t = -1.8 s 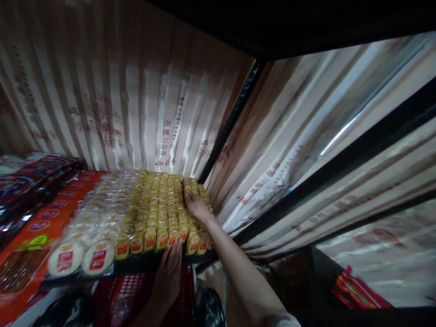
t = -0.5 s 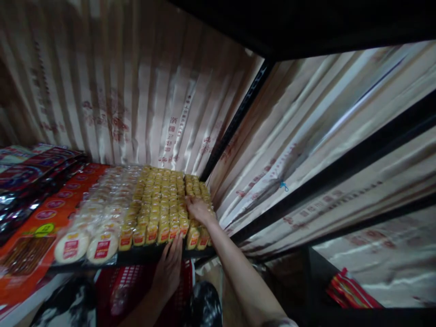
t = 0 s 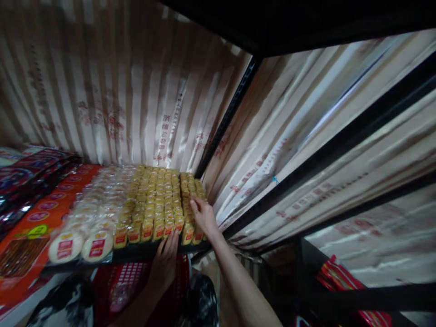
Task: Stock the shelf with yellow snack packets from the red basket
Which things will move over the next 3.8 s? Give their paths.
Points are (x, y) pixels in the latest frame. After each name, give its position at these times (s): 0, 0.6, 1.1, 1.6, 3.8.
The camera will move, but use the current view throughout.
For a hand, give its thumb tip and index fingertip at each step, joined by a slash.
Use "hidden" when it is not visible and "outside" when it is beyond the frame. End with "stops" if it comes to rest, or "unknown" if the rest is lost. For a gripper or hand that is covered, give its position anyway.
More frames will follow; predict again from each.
yellow snack packet with red label: (179, 224) (179, 224) (179, 224) (179, 237) (168, 246)
left hand: (173, 256)/(179, 237) (168, 259)/(179, 242) (170, 260)/(180, 247) (179, 261)/(190, 251) (196, 254)/(200, 246)
right hand: (192, 202)/(188, 200) (206, 247)/(200, 236) (202, 250)/(198, 234) (203, 248)/(197, 235) (191, 207)/(190, 201)

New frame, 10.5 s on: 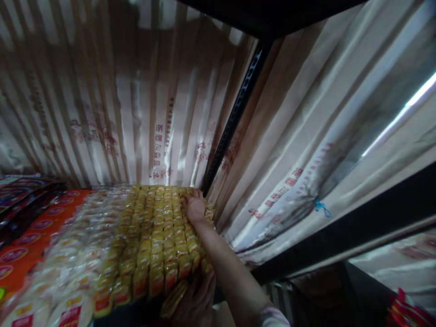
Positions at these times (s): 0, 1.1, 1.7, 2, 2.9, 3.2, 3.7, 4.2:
yellow snack packet with red label: (174, 298) (173, 299) (172, 301) stops
left hand: (213, 314)/(215, 296) (208, 313)/(217, 295) (212, 310)/(222, 290) (209, 309)/(216, 288) outside/(206, 309) outside/(213, 307) outside/(228, 309) (215, 312)/(225, 294)
right hand: (185, 199)/(184, 196) (185, 197)/(182, 194) (227, 307)/(220, 281) outside/(220, 299) (217, 297)/(217, 274) (217, 296)/(220, 272) (216, 287)/(222, 265) (213, 282)/(220, 259)

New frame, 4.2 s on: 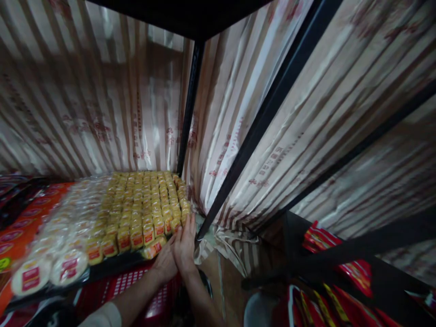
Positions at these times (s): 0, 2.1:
left hand: (185, 248)/(193, 237) (185, 259)/(189, 250)
right hand: (182, 228)/(188, 214) (177, 176)/(177, 177)

